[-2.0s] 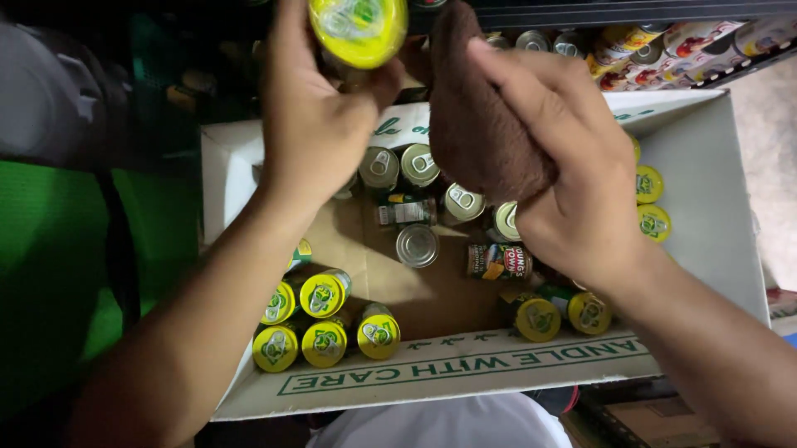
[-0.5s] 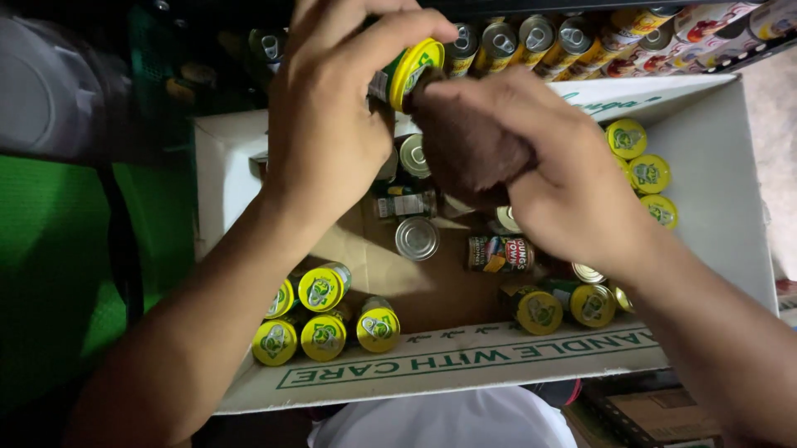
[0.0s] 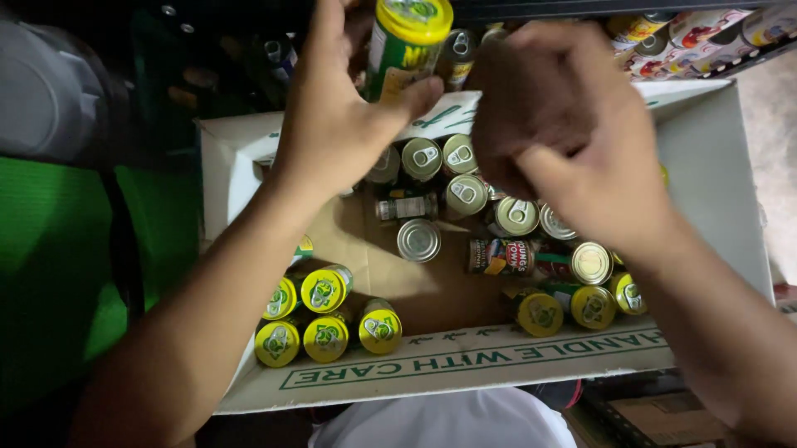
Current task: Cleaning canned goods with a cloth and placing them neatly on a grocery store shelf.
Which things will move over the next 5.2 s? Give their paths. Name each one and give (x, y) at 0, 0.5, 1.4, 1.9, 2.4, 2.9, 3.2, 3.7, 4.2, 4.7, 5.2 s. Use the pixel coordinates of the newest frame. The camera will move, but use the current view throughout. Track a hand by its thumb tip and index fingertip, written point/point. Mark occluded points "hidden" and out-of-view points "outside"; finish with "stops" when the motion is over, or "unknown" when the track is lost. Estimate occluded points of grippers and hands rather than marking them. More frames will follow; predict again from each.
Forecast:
brown cloth: (526, 109) (545, 101) (544, 87) (569, 8) (506, 123) (430, 190) (464, 143) (466, 123) (468, 100) (470, 81) (481, 68)
green Mega sardine can with yellow lid: (406, 47) (422, 52) (495, 35) hidden hidden hidden hidden outside stops
green Mega sardine can with yellow lid: (301, 250) (301, 250) (301, 250) (301, 250) (301, 250) (331, 227) (360, 205) (434, 146) (446, 140) (441, 113) (450, 109)
left hand: (438, 97)/outside (422, 68)/(415, 4) (477, 121)/(451, 7) (452, 155)/(469, 120) (287, 139)/(268, 113) (310, 202)/(299, 203) (352, 225)/(356, 173) (431, 85)/(466, 83) (418, 67)/(469, 44) (411, 55)/(487, 67) (418, 48)/(497, 48)
right hand: (530, 147)/(520, 46) (505, 133)/(506, 73) (476, 97)/(505, 14) outside (472, 123)/(458, 54) (455, 210)/(410, 160) (503, 163)/(444, 77) (477, 160)/(452, 42) (476, 133)/(449, 20) (462, 119)/outside (470, 118)/outside

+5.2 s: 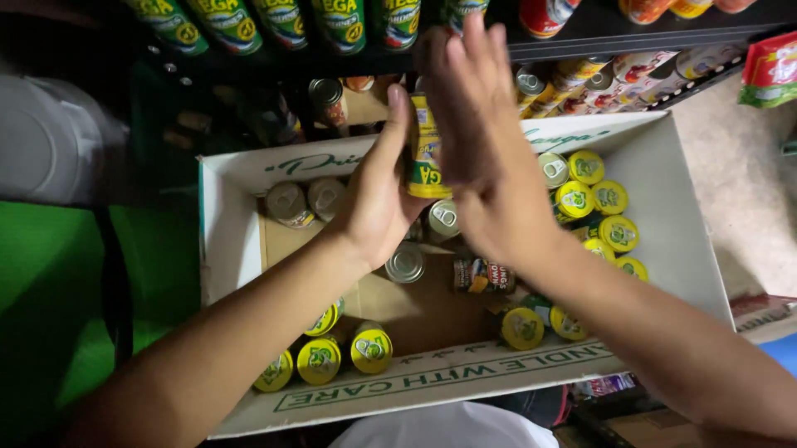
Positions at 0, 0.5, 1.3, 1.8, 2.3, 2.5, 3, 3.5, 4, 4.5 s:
brown cloth: (451, 112) (473, 100) (393, 180) (404, 187) (419, 176) (399, 201) (409, 221) (526, 139) (495, 159) (525, 132)
green Mega sardine can with yellow lid: (427, 147) (427, 148) (383, 93) (395, 109) (395, 150) (395, 101) (361, 93) (386, 101) (391, 102) (404, 110)
left hand: (396, 97)/(465, 93) (389, 95)/(456, 82) (358, 92)/(409, 107) (357, 98)/(417, 122) (370, 103)/(425, 92) (355, 97)/(393, 75) (321, 66)/(378, 74) (381, 97)/(417, 93) (393, 107)/(412, 102) (404, 122)/(418, 109)
right hand: (445, 153)/(448, 47) (441, 125)/(459, 35) (431, 219)/(390, 134) (430, 211)/(395, 140) (437, 203)/(413, 111) (416, 224)/(384, 146) (428, 243)/(379, 167) (469, 149)/(526, 97) (449, 172)/(479, 124) (470, 140)/(505, 92)

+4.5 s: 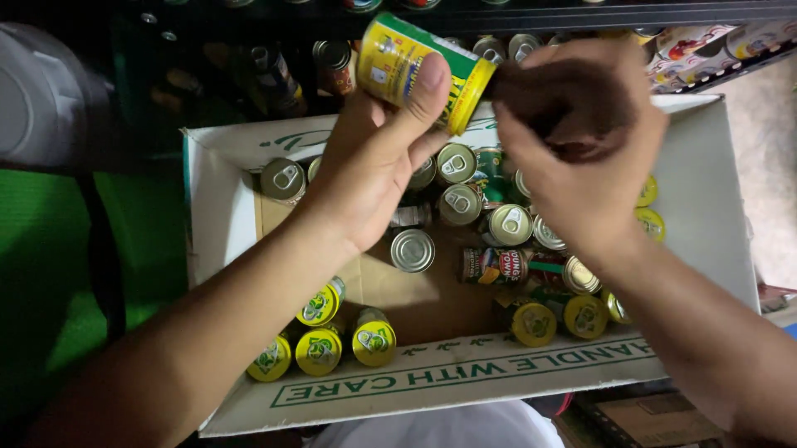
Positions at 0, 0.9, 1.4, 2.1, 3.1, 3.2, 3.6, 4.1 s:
brown cloth: (567, 109) (543, 142) (514, 182) (644, 92) (535, 126) (532, 127) (556, 125) outside
green Mega sardine can with yellow lid: (426, 75) (444, 118) (447, 121) (441, 72) (451, 82) (448, 89) (495, 69) outside
left hand: (428, 90)/(441, 74) (431, 154)/(495, 65) (436, 150)/(490, 77) (475, 147)/(466, 29) (387, 44)/(459, 65) (388, 73)/(428, 27) (396, 54)/(461, 64) (493, 181)/(496, 162)
right hand: (498, 115)/(550, 59) (478, 158)/(521, 90) (469, 190)/(480, 140) (563, 86)/(645, 31) (472, 146)/(486, 61) (467, 151)/(474, 76) (468, 143)/(491, 88) outside

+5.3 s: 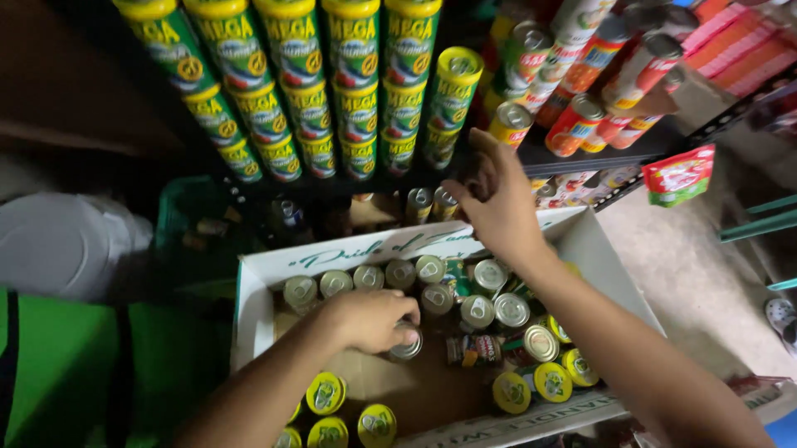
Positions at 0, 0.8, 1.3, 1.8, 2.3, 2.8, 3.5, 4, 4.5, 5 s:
brown cloth: (479, 174) (387, 335) (400, 337) (439, 203) (403, 226) (365, 275) (375, 257) (382, 244) (392, 237) (405, 234)
green Mega sardine can with yellow lid: (326, 393) (287, 402) (277, 392) (342, 246) (358, 219) (327, 203) (334, 215) (344, 234) (348, 231) (353, 231)
left hand: (411, 337)/(409, 325) (297, 447)/(313, 359) (314, 386)/(304, 366) (355, 209)/(381, 207) (354, 215)/(386, 204) (325, 209)/(375, 218) (334, 211)/(378, 215) (343, 222)/(346, 204) (343, 221)/(370, 201) (355, 216)/(397, 207)
right hand: (434, 189)/(462, 136) (394, 357)/(372, 331) (411, 365)/(414, 342) (445, 192)/(451, 185) (401, 257)/(388, 196) (384, 299)/(352, 253) (391, 290)/(356, 234) (398, 281)/(363, 222) (409, 265)/(374, 206) (394, 255)/(391, 194)

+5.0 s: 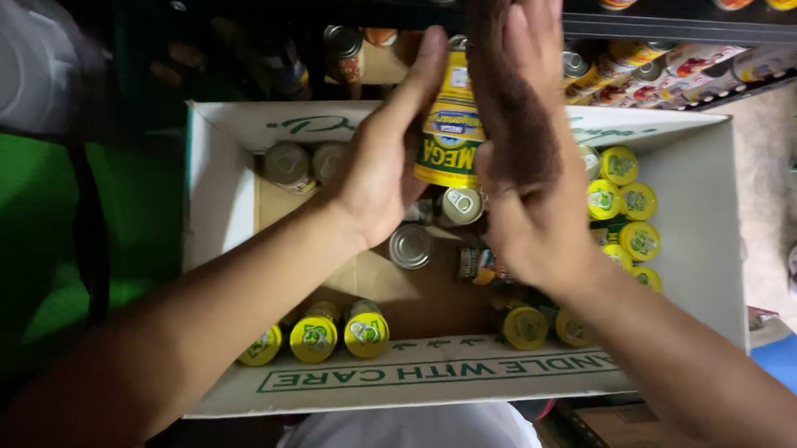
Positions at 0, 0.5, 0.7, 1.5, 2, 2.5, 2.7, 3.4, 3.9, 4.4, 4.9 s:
brown cloth: (511, 112) (517, 110) (437, 165) (583, 114) (566, 106) (590, 96) (530, 145) (600, 132) (599, 133) (658, 106) (577, 127)
green Mega sardine can with yellow lid: (453, 118) (454, 118) (401, 57) (453, 57) (445, 59) (449, 59) (446, 60) (466, 95) (479, 114) (476, 58) (444, 57)
left hand: (429, 54)/(497, 49) (413, 42)/(484, 35) (323, 14)/(438, 39) (439, 49)/(470, 42) (435, 50)/(461, 45) (439, 53)/(469, 52) (431, 47)/(467, 56) (460, 136)/(519, 54) (473, 138)/(541, 55) (486, 68)/(461, 10) (390, 18)/(486, 28)
right hand: (477, 143)/(513, 20) (486, 179)/(485, 45) (452, 296)/(406, 209) (516, 118)/(566, 72) (505, 121)/(539, 79) (533, 108)/(571, 47) (493, 165)/(507, 98) (534, 134)/(580, 72) (566, 140)/(594, 76) (592, 89)/(702, 39) (505, 125)/(550, 61)

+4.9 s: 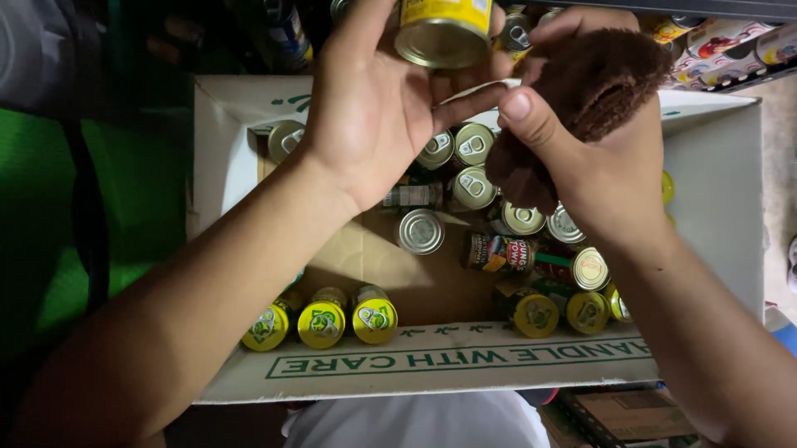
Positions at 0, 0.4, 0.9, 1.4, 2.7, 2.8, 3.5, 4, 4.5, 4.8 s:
brown cloth: (579, 102) (569, 106) (584, 101) (585, 79) outside outside outside outside outside outside
green Mega sardine can with yellow lid: (445, 27) (466, 34) (534, 33) (543, 15) outside outside outside outside outside outside
left hand: outside (488, 34)/outside (488, 82)/outside (499, 81)/(496, 28) (484, 107)/(498, 89) (482, 107)/(497, 90) (479, 107)/(493, 93) (477, 114)/(484, 99) (475, 131)/(499, 113) (474, 131)/(499, 122)
right hand: (505, 101)/(551, 35) (491, 113)/(555, 23) (517, 99)/outside (517, 96)/(556, 30) outside outside outside outside outside outside

